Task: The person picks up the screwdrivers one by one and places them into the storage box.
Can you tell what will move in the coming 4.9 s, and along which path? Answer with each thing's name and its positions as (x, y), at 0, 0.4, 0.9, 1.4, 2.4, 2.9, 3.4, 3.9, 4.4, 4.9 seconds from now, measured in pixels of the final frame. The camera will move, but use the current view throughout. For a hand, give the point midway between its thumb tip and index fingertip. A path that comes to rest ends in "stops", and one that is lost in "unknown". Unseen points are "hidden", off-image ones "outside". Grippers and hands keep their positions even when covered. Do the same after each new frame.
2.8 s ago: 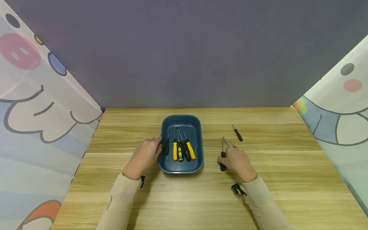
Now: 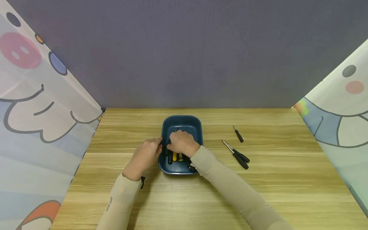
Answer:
long black-handled screwdriver: (236, 155) (236, 155) (236, 155) (236, 155) (236, 155) (236, 155) (235, 155) (234, 156) (231, 151) (215, 142)
right hand: (170, 150) (174, 148) (190, 149) (215, 152) (241, 163) (241, 165) (241, 165) (240, 164) (236, 160) (221, 151)

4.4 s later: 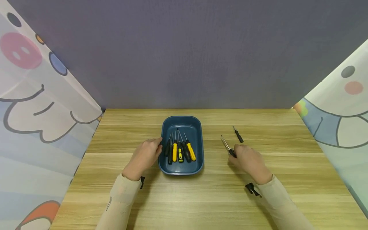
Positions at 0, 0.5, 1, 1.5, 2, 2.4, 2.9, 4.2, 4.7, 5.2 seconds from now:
long black-handled screwdriver: (231, 151) (215, 142) (191, 134) (178, 140) (177, 145) stops
medium black-handled screwdriver: (228, 148) (228, 148) (228, 148) (228, 148) (228, 148) (228, 148) (228, 148) (228, 148) (236, 153) (236, 153)
right hand: (236, 160) (221, 151) (193, 143) (178, 145) (175, 150) (176, 148) (182, 145) (231, 152) (239, 158) (239, 158)

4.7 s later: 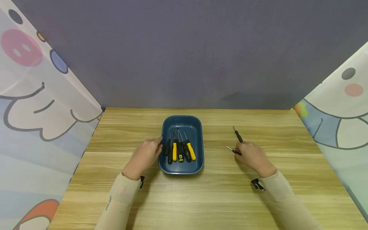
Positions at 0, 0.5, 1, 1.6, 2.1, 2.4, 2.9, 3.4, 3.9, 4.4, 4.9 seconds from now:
medium black-handled screwdriver: (237, 153) (237, 153) (238, 153) (237, 153) (223, 144) (209, 139) (185, 142) (173, 147) (174, 152) stops
right hand: (239, 158) (239, 158) (240, 159) (240, 160) (226, 150) (212, 145) (186, 146) (170, 151) (170, 151) (178, 149) (194, 141)

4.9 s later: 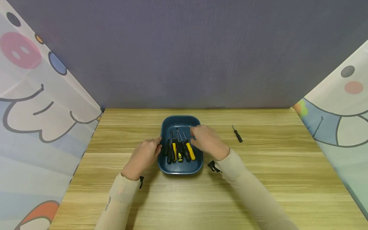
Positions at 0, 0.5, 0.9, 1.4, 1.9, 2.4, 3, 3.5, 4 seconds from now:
small black screwdriver: (237, 134) (237, 134) (237, 133) (237, 133) (237, 133) (234, 132) (217, 126) (190, 127) (174, 139)
right hand: (192, 141) (211, 137) (230, 135) (241, 138) (241, 139) (238, 139) (221, 134) (192, 134) (174, 145)

